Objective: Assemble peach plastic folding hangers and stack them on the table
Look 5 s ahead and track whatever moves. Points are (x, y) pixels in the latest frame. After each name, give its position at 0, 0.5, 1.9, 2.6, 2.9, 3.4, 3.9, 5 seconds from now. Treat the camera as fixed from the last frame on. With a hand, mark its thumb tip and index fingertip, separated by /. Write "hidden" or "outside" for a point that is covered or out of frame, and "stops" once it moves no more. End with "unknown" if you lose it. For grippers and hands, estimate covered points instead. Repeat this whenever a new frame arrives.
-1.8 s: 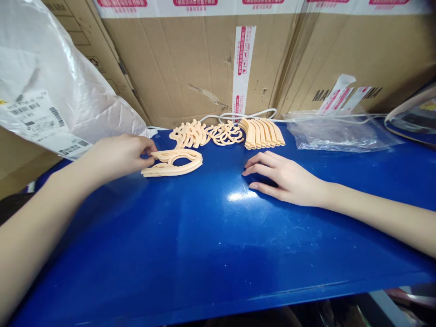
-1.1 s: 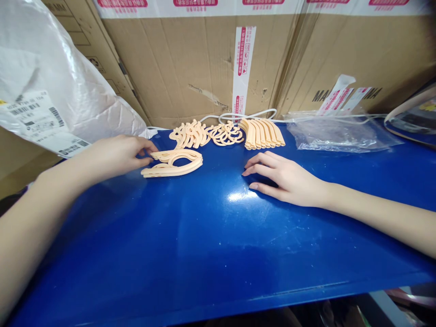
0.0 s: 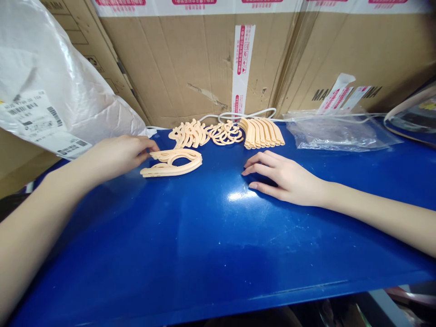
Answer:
left hand: (149, 152)/(155, 155) (150, 153)/(155, 156) (162, 173)/(168, 139) (163, 173)/(167, 139) (160, 174)/(166, 140) (159, 175)/(162, 134) (226, 201)/(229, 171) unknown
right hand: (252, 188)/(244, 177) (252, 188)/(245, 178) (252, 187)/(245, 178) (252, 188)/(245, 178) (252, 187)/(244, 178) (252, 188)/(245, 178) (252, 187)/(244, 177) (270, 127)/(278, 121)

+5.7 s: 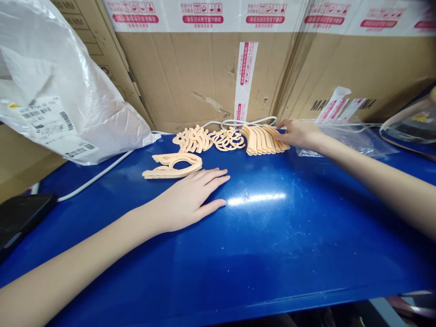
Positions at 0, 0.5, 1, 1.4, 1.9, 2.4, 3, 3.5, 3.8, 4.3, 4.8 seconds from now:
long curved peach hanger arm: (274, 133) (263, 132) (243, 184) (245, 186) (245, 186) (245, 193) stops
long curved peach hanger arm: (271, 134) (261, 135) (243, 191) (246, 192) (246, 192) (247, 199) stops
peach plastic hanger hook: hidden hidden hidden hidden hidden hidden hidden hidden (230, 134) (226, 136) (217, 162)
left hand: (227, 204)/(231, 179) (225, 197)/(226, 164) (228, 196)/(231, 187) (229, 202)/(231, 188) (223, 197)/(225, 191) (225, 209)/(222, 199) (228, 214)/(214, 203) (228, 214)/(211, 203) stops
right hand: (272, 136)/(277, 130) (271, 146)/(265, 134) (255, 195)/(245, 182) (255, 198)/(245, 185) (255, 200)/(245, 186) (257, 206)/(254, 194) (254, 172)/(251, 165) (235, 141)/(234, 143) (233, 133)/(234, 134) (230, 131)/(230, 133) (224, 171)/(226, 172)

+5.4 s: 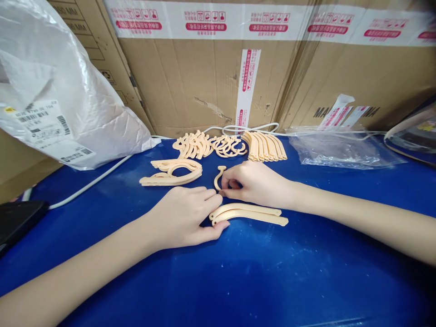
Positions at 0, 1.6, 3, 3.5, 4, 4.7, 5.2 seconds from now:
short notched peach hanger piece: hidden (198, 128) (261, 174) (260, 177) (262, 182) stops
short notched peach hanger piece: hidden hidden hidden (206, 139) (213, 127) (240, 172) (245, 178)
left hand: (224, 221)/(206, 219) (202, 141)/(188, 145) (211, 154)/(202, 152) (204, 146)/(198, 147) (208, 131)/(203, 139) (218, 184)/(211, 194) (220, 189)/(214, 199)
right hand: (225, 191)/(225, 193) (274, 193)/(275, 199) (278, 176)/(273, 173) (278, 178)/(273, 174) (276, 180)/(270, 172) (272, 177)/(270, 178) (280, 171)/(269, 168)

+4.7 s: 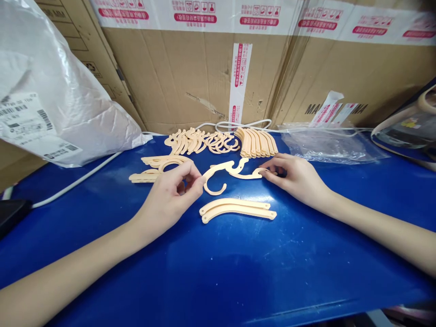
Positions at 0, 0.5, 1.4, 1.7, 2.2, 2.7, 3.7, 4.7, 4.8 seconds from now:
short notched peach hanger piece: (227, 167) (232, 173) (243, 192) (247, 178) (248, 174) (248, 176) stops
left hand: (205, 179)/(198, 189) (207, 184)/(201, 194) (213, 196)/(217, 199) (214, 192)/(219, 180) (214, 194)/(219, 180) (214, 195)/(219, 182) (211, 194)/(215, 196) (200, 192)/(210, 192) (200, 193)/(210, 194)
right hand: (260, 172)/(259, 174) (266, 165)/(256, 163) (260, 190)/(259, 188) (262, 177)/(265, 182) (261, 174)/(267, 177) (262, 174)/(260, 172) (264, 171)/(261, 168) (263, 175)/(258, 177) (263, 174)/(258, 177)

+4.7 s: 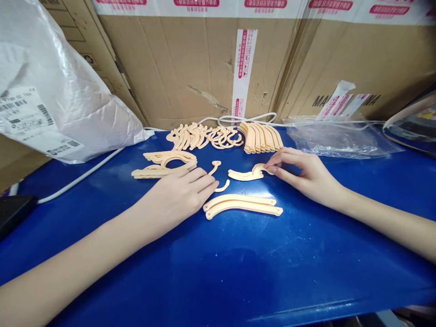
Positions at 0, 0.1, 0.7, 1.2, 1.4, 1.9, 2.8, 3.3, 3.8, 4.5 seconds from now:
long curved peach hanger arm: (244, 205) (244, 205) (244, 205) (244, 205) (244, 205) (242, 207) (239, 190) (209, 191) (215, 187) (222, 187)
peach plastic hanger hook: (212, 178) (212, 178) (212, 174) (244, 224) (246, 226) (278, 175) (268, 145) (247, 157) (263, 156) (260, 158)
left hand: (204, 188)/(214, 187) (205, 189)/(214, 190) (210, 185)/(215, 187) (240, 255)/(245, 247) (243, 261)/(246, 250) (228, 207)/(225, 198) (234, 165)/(234, 173) (225, 180)/(211, 189) (223, 189)/(214, 194) (227, 193)/(226, 190)
right hand: (270, 170)/(265, 172) (270, 169)/(265, 172) (273, 169)/(267, 171) (265, 216)/(246, 209) (261, 214)/(248, 206) (279, 170)/(278, 169) (260, 160)/(265, 168) (245, 171)/(253, 184) (251, 169)/(252, 151) (251, 169)/(246, 143)

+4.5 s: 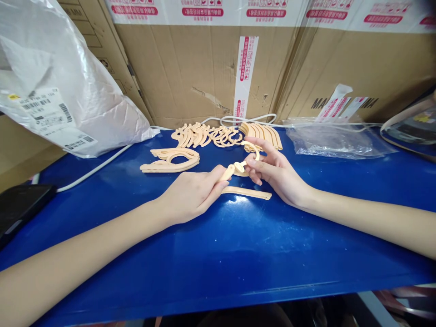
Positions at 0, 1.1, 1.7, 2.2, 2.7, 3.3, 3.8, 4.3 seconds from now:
peach plastic hanger hook: (255, 153) (247, 157) (249, 155) (246, 159) stops
left hand: (226, 183)/(226, 182) (220, 188)/(221, 190) (217, 179)/(210, 188) (216, 183)/(211, 191) (217, 187)/(213, 192) (219, 185)/(218, 189) (218, 189)/(221, 190) (220, 190)/(218, 191)
right hand: (248, 162)/(244, 140) (243, 169)/(238, 147) (244, 165)/(239, 143) (240, 170)/(235, 149) (241, 174)/(233, 153) (244, 170)/(233, 149) (241, 173)/(230, 153) (240, 174)/(231, 156)

